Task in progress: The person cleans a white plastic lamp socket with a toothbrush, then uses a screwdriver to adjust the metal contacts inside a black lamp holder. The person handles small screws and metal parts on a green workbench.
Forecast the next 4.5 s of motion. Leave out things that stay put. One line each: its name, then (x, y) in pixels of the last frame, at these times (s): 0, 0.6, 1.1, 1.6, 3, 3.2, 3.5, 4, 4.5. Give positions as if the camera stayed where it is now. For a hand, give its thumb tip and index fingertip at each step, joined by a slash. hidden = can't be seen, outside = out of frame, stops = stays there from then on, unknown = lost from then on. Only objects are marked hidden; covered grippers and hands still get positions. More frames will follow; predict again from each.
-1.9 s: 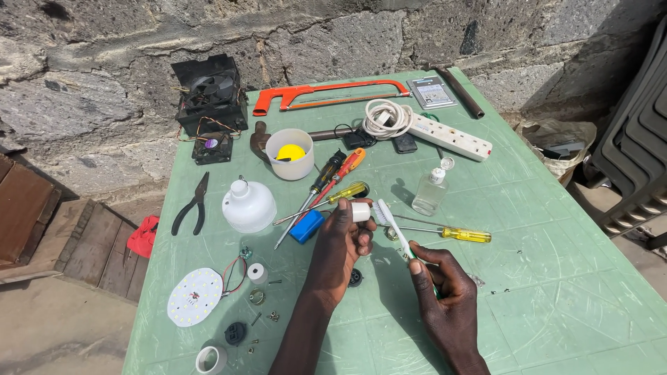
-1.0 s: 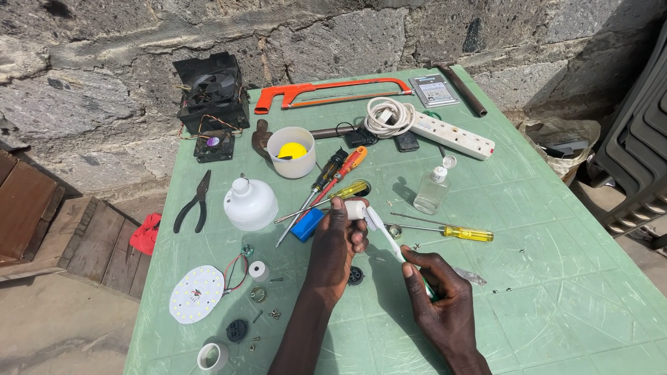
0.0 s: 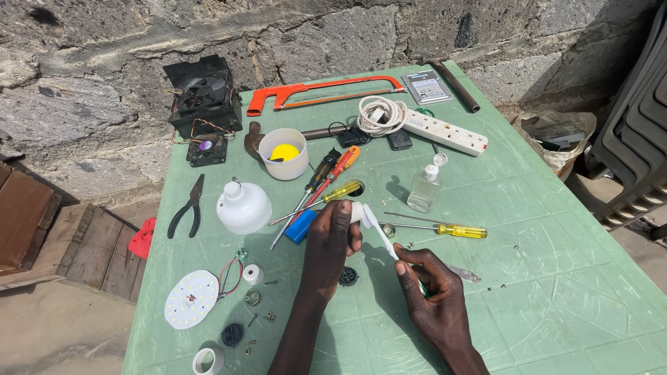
white and green toothbrush: (392, 250) (394, 249) (394, 251) (393, 252) (391, 251) (404, 243) (396, 247) stops
left hand: (346, 205)/(357, 221) (353, 209)/(359, 197) (356, 213)/(361, 200) (352, 215)/(349, 191) (349, 212)/(354, 199) (337, 204)/(365, 209) (333, 204)/(361, 209) (346, 213)/(371, 212) (333, 204)/(361, 209)
right hand: (399, 266)/(394, 254) (402, 266)/(395, 249) (402, 267)/(398, 256) (402, 267)/(397, 252) (400, 266)/(389, 253) (409, 264)/(407, 248) (406, 266)/(402, 249) (403, 264)/(399, 248) (400, 265)/(397, 253)

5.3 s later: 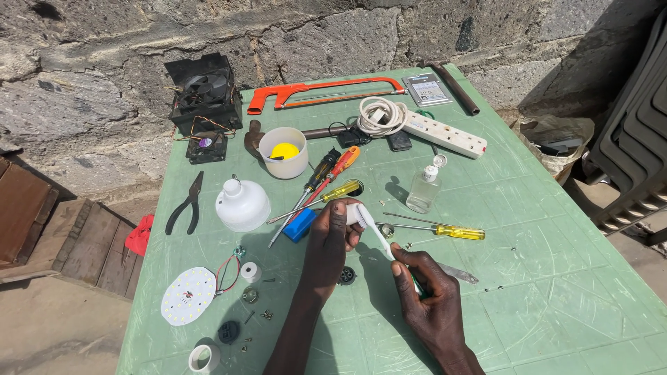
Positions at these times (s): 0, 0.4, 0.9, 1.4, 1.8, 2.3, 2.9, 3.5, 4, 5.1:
white and green toothbrush: (388, 250) (391, 244) (423, 230) (532, 173) (505, 171) (512, 169) (523, 196) (407, 249) (432, 242) (407, 254)
white plastic socket cap: (352, 214) (359, 213) (362, 212) (351, 209) (360, 233) hidden hidden hidden hidden hidden
metal socket sleeve with contacts: (387, 230) (387, 230) (387, 230) (387, 230) (387, 230) (387, 230) (376, 216) (377, 219) (372, 216) (371, 218)
left hand: (340, 205)/(364, 211) (347, 206)/(366, 205) (352, 208)/(368, 204) (358, 216)/(357, 195) (363, 243)/(366, 224) (380, 239)/(378, 215) (375, 219)/(383, 202) (380, 223)/(384, 208) (370, 218)/(368, 213) (364, 206)/(382, 208)
right hand: (396, 269)/(392, 251) (399, 265)/(396, 251) (427, 256)/(432, 238) (536, 189)/(526, 194) (513, 184)/(506, 183) (518, 178)/(507, 176) (527, 215)/(512, 211) (418, 275)/(416, 255) (441, 268)/(442, 248) (415, 270)/(414, 253)

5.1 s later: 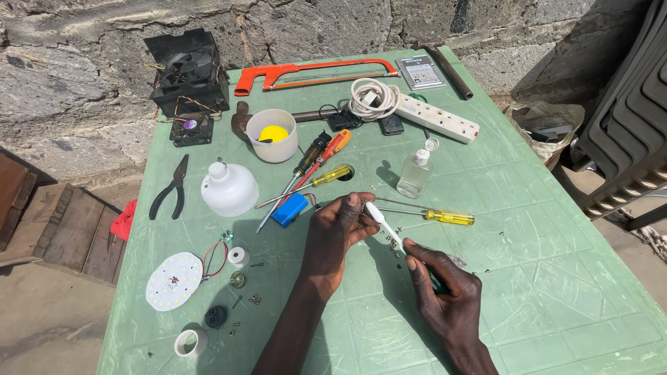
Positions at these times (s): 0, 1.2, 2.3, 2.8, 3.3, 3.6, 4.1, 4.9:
left hand: (356, 196)/(375, 197) (366, 210)/(379, 202) (360, 204)/(374, 202) (364, 204)/(364, 209) (354, 209)/(364, 210) (364, 216)/(376, 203) (366, 203)/(376, 203) (361, 211)/(363, 198)
right hand: (409, 261)/(408, 244) (417, 259)/(393, 252) (410, 259)/(402, 245) (402, 263)/(388, 250) (418, 254)/(398, 249) (417, 261)/(396, 257) (425, 257)/(412, 238) (412, 262)/(404, 246)

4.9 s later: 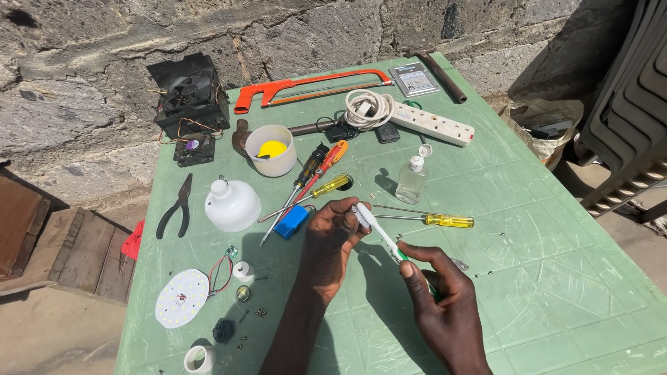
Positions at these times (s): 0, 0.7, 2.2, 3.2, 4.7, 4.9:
white and green toothbrush: (394, 248) (404, 242) (396, 259) (435, 236) (366, 198) (366, 198)
metal socket sleeve with contacts: (355, 213) (350, 207) (355, 216) (338, 197) (346, 208) (352, 204)
left hand: (353, 217)/(356, 204) (347, 209)/(352, 209) (345, 223)/(350, 224) (334, 204)/(336, 198) (329, 199)/(332, 202) (324, 203)/(323, 208)
right hand: (405, 265)/(397, 250) (414, 264)/(404, 246) (408, 276)/(400, 272) (444, 251)/(436, 239) (351, 216)/(344, 195) (354, 213)/(347, 194)

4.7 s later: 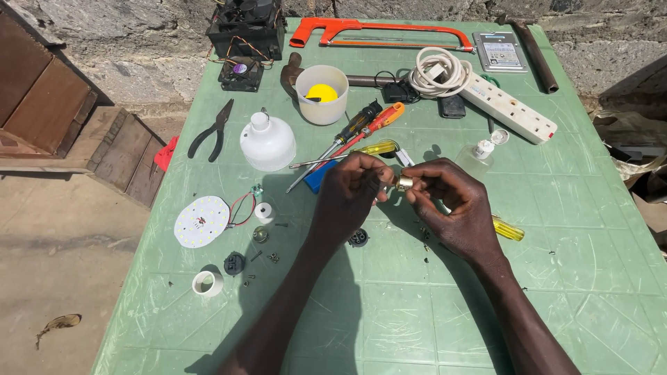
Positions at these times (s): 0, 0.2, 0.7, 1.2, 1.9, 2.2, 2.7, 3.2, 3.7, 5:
metal socket sleeve with contacts: (403, 183) (413, 181) (416, 199) (390, 216) (400, 208) (402, 209) (387, 223) (385, 219) stops
black round lamp holder base: (357, 237) (357, 237) (357, 237) (376, 229) (383, 221) (384, 225) (382, 226) stops
left hand: (389, 169)/(389, 172) (382, 172)/(378, 176) (371, 258)/(372, 218) (379, 238)/(378, 206) (386, 241)/(385, 200) (385, 240)/(385, 196) (384, 241)/(381, 198) (387, 240)/(383, 192) (380, 241)/(384, 196) (380, 241)/(383, 199)
right hand: (407, 193)/(407, 169) (412, 191)/(411, 169) (422, 205)/(411, 183) (399, 222)/(385, 206) (399, 220)/(401, 206) (401, 220)/(394, 209) (388, 235)/(375, 217) (388, 229)/(372, 211) stops

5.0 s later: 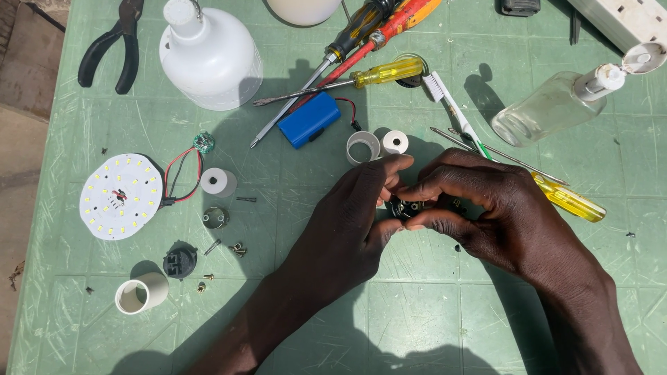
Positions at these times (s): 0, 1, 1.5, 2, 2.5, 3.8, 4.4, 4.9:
left hand: (399, 229)/(410, 167) (406, 226)/(409, 165) (402, 230)/(409, 175) (394, 228)/(410, 180) (397, 229)/(407, 179) (400, 225)/(400, 170) (418, 231)/(403, 171) (403, 213)/(407, 190)
right hand: (412, 225)/(398, 199) (421, 219)/(400, 204) (413, 231)/(400, 218) (414, 234)/(407, 219) (413, 230)/(407, 220) (417, 221)/(402, 206) (458, 178)/(452, 160) (464, 188)/(464, 191)

